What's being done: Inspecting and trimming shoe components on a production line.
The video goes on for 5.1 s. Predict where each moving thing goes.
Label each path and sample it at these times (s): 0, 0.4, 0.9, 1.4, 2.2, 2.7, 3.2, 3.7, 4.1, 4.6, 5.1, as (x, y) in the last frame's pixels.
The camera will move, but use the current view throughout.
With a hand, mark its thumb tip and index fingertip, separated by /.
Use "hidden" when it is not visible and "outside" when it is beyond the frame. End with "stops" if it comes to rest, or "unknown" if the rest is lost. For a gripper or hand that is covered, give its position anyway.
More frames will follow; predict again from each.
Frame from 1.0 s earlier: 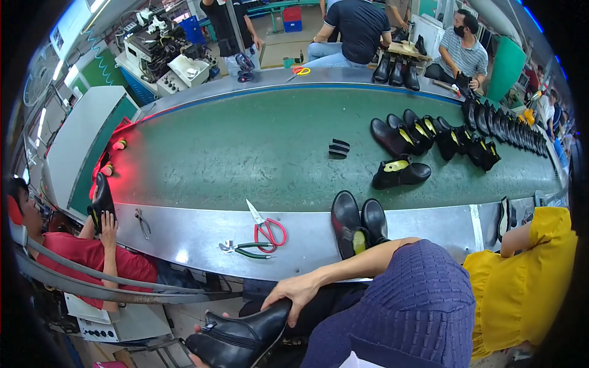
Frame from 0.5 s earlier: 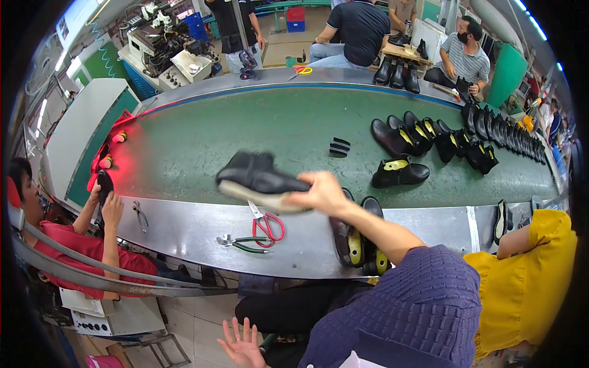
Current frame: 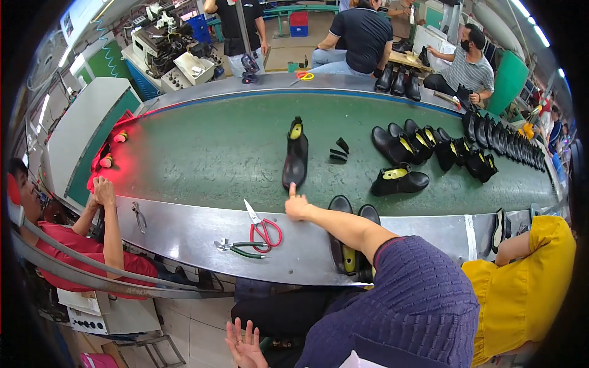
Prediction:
black ankle boot with yellow lining: (369, 225) (369, 225) (369, 225) (369, 225) (369, 225) (369, 225) (369, 225) (369, 225) (369, 225) (369, 225) (365, 240)
left hand: (223, 340)/(227, 321) (249, 344)/(249, 330) (280, 326)/(280, 323) (271, 320)/(271, 320) (270, 332)/(271, 330) (273, 331)/(274, 329) (273, 330)/(274, 328) (273, 332)/(273, 329) (276, 335)/(274, 332) (274, 338)/(274, 334) (269, 340)/(272, 336)
right hand: (290, 204)/(291, 192) (288, 215)/(287, 203) (324, 240)/(324, 221) (336, 253)/(338, 224) (341, 247)/(332, 229) (341, 245)/(335, 229) (342, 245)/(334, 226) (359, 240)/(370, 234) (368, 226)/(376, 219) (363, 220)/(371, 216) (351, 206)/(359, 202)

